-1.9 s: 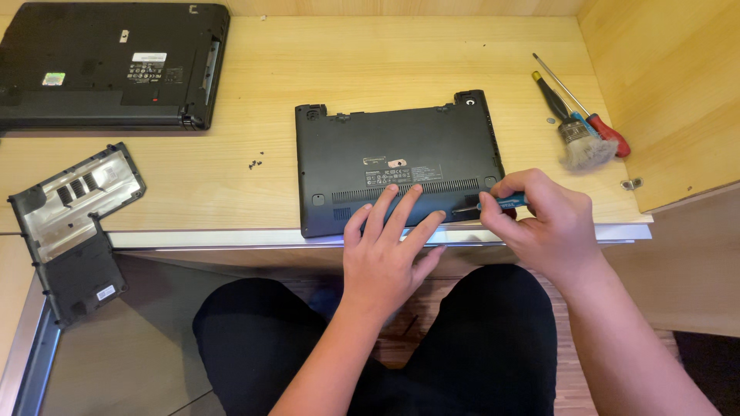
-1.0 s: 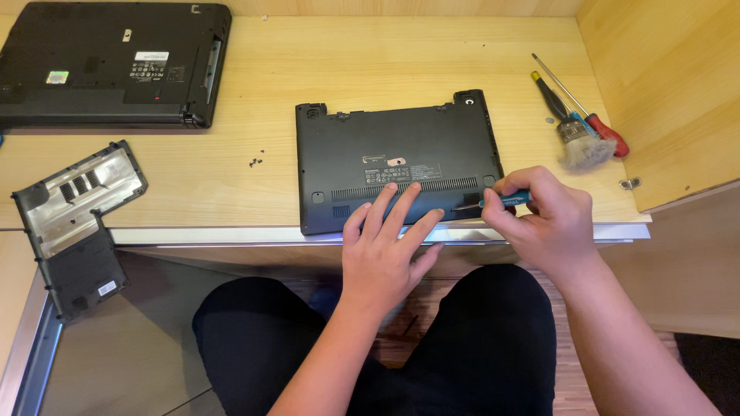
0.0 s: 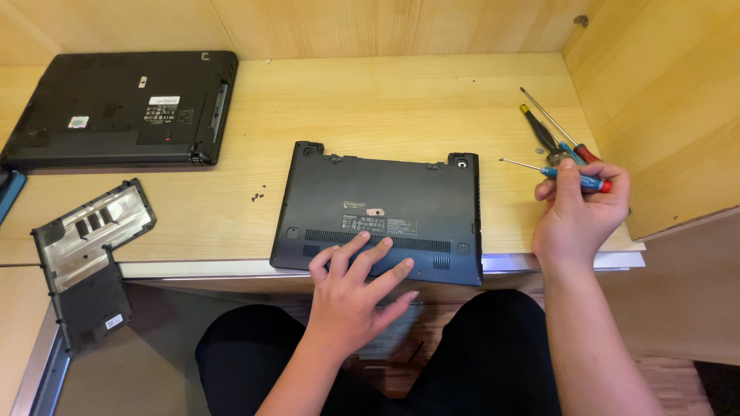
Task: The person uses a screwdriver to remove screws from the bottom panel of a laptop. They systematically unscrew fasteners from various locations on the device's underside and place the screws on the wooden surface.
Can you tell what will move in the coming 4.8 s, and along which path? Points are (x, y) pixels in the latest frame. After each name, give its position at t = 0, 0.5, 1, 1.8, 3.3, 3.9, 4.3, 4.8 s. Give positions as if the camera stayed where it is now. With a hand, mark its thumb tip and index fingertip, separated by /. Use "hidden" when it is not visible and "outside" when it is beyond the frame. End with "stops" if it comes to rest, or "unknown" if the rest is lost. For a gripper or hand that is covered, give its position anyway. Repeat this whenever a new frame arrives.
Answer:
small black laptop: (378, 215) (398, 225) (413, 235) (434, 237) (448, 248) (422, 225) (431, 218) (431, 218)
blue precision screwdriver with red cap: (560, 174) (566, 174) (538, 184) (422, 238) (401, 242) (444, 240) (482, 277) (478, 364)
tiny black screw: (501, 159) (510, 158) (471, 175) (364, 229) (349, 230) (381, 226) (408, 266) (381, 379)
left hand: (415, 289)/(409, 265) (409, 301)/(382, 246) (404, 306)/(363, 273) (393, 303)/(395, 285) (404, 316)/(403, 293) (416, 300)/(410, 281) (427, 340)/(429, 339) (389, 397)/(384, 381)
right hand: (569, 161)/(585, 174) (577, 160)/(595, 173) (548, 170)/(571, 180) (426, 230)/(447, 235) (406, 233)/(425, 243) (454, 231)/(478, 242) (493, 268)/(522, 275) (492, 360)/(525, 351)

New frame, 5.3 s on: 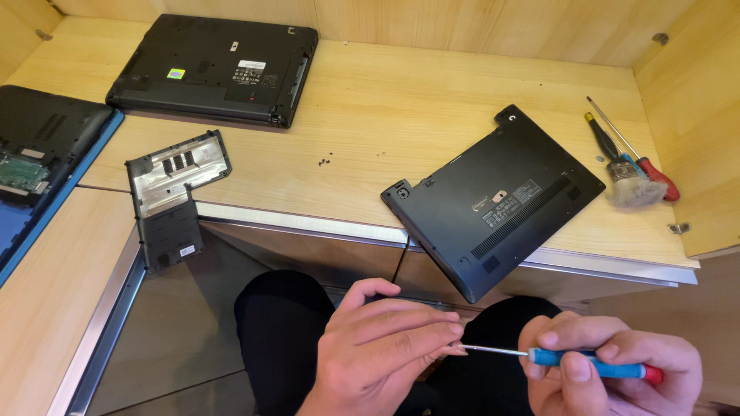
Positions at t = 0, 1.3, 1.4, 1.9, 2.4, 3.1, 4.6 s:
small black laptop: (496, 202) (496, 202) (496, 202) (496, 202) (496, 202) (498, 199) (482, 185)
blue precision screwdriver with red cap: (558, 359) (547, 336) (543, 331) (539, 331) (539, 333) (580, 322) (494, 248)
tiny black screw: hidden hidden hidden (455, 337) (457, 340) (489, 326) (447, 256)
left hand: (459, 337)/(462, 334) (456, 327)/(459, 327) (460, 329)/(460, 326) (460, 328)/(458, 322) (467, 334)/(463, 324) (431, 257)/(403, 178) (449, 277)/(451, 282)
right hand: (568, 353)/(606, 353) (560, 334)/(599, 315) (553, 324)/(597, 308) (550, 318)/(581, 304) (552, 320)/(578, 303) (598, 309)/(635, 298) (488, 242)/(500, 216)

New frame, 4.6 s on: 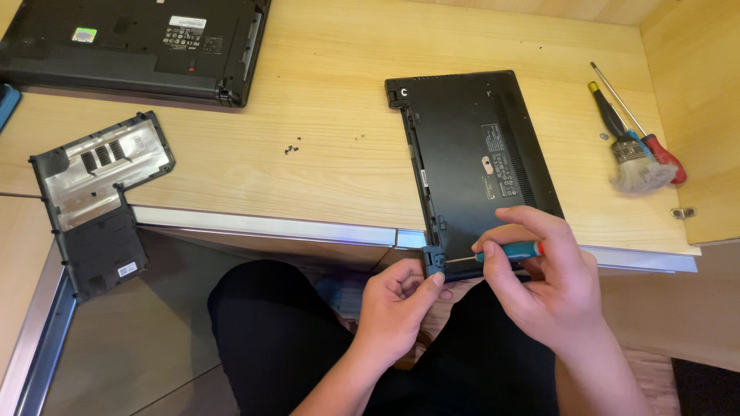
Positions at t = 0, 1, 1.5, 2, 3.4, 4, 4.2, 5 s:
blue precision screwdriver with red cap: (497, 253) (481, 243) (472, 250) hidden (468, 254) (472, 243) (465, 250) (480, 239)
left hand: (441, 276)/(443, 281) (440, 276)/(441, 280) (439, 275)/(441, 281) (440, 274)/(440, 281) (439, 274)/(439, 282) (441, 275)/(437, 285) (439, 276)/(439, 282) (430, 255)/(432, 277)
right hand: (489, 245)/(505, 215) (453, 257)/(469, 236) (464, 262)/(438, 222) (445, 257)/(433, 217) (456, 266)/(459, 254) (446, 253)/(447, 245) (447, 256)/(442, 238) (466, 246)/(463, 235)

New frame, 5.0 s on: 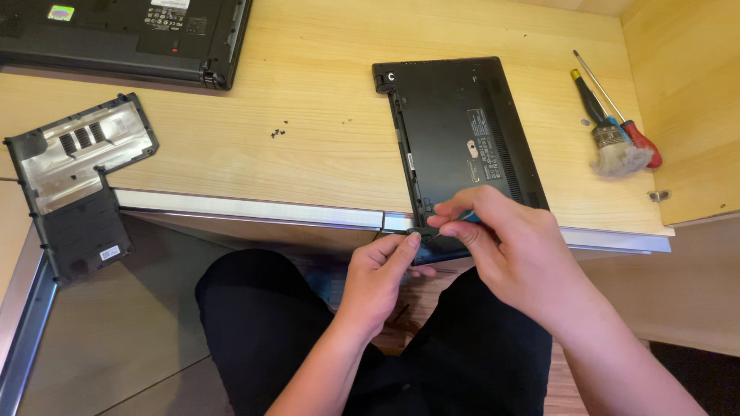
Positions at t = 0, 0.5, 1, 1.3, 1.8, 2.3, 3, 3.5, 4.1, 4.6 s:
small black laptop: (462, 153) (467, 155) (465, 152) (477, 117) stops
blue precision screwdriver with red cap: (465, 216) (455, 234) (460, 238) (524, 200) (573, 150) (571, 156) (571, 157) (519, 296) (511, 359) (503, 373)
left hand: (417, 236)/(420, 258) (416, 236)/(425, 251) (415, 233)/(427, 243) (402, 231)/(412, 257) (251, 130)/(257, 118) (284, 113)/(280, 117) (278, 60)/(275, 63) (371, 269)/(353, 245) (403, 328)/(396, 296) (407, 334)/(397, 305)
right hand: (451, 224)/(448, 213) (473, 238)/(423, 210) (420, 231)/(453, 240) (551, 173)/(548, 192) (617, 128)/(606, 151) (613, 130)/(602, 156) (611, 132)/(601, 154) (522, 284)/(571, 282) (511, 373)/(583, 372) (529, 395)/(545, 380)

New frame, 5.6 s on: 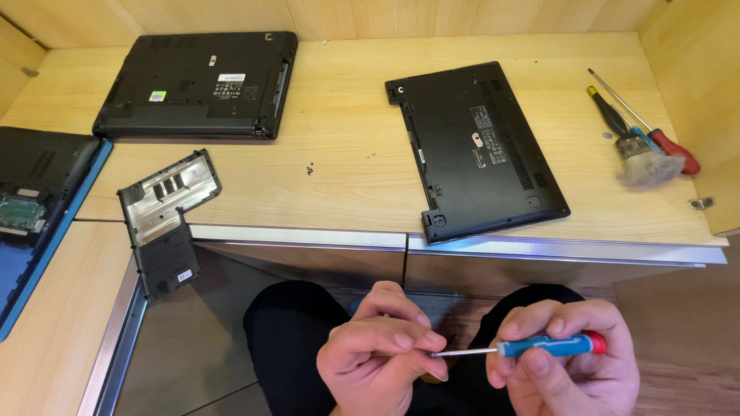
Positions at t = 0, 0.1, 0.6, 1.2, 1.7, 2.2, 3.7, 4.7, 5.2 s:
blue precision screwdriver with red cap: (518, 348) (520, 345) (491, 222) (479, 215) (469, 216) (469, 215) (461, 205) (479, 200) (600, 170)
tiny black screw: (432, 355) (431, 353) (442, 238) hidden hidden hidden hidden hidden hidden
left hand: (445, 366)/(411, 344) (449, 370)/(406, 334) (422, 249)/(437, 256) (441, 237)/(431, 223) (441, 232)/(431, 222) (440, 234)/(432, 225) (444, 230)/(432, 223) (427, 242)/(421, 210) (314, 157)/(310, 160)
right hand: (536, 359)/(556, 335) (541, 354)/(559, 327) (491, 224)/(508, 207) (469, 221)/(472, 210) (450, 232)/(461, 217) (442, 221)/(439, 199) (428, 212)/(435, 198) (465, 204)/(468, 195) (628, 154)/(636, 162)

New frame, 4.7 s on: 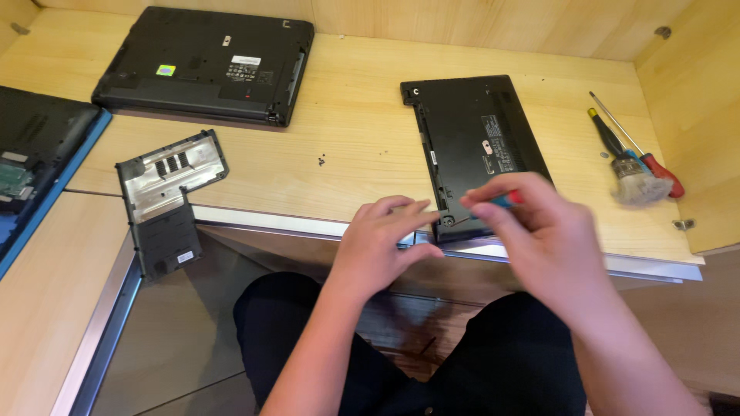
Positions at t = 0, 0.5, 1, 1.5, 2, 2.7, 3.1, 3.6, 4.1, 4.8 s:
blue precision screwdriver with red cap: (495, 205) (599, 189) (613, 223) (615, 337) (604, 358) (594, 359) (631, 326) (571, 215) (554, 208) (550, 211)
tiny black screw: hidden hidden hidden (487, 295) (485, 302) (496, 309) (528, 288) hidden hidden hidden
left hand: (433, 242)/(430, 210) (325, 147)/(320, 151) (368, 153)/(362, 152) (480, 284)/(486, 294) (482, 295)/(490, 307) (487, 306)/(491, 306) (496, 295)/(491, 247) (499, 250)/(493, 219) stops
right hand: (480, 208)/(485, 199) (626, 177)/(632, 184) (658, 225)/(648, 226) (679, 381)/(663, 342) (664, 415)/(668, 381) (632, 405)/(642, 368) (670, 353)/(673, 327) (558, 198)/(575, 206) (547, 199)/(554, 202) (547, 198)/(542, 197)

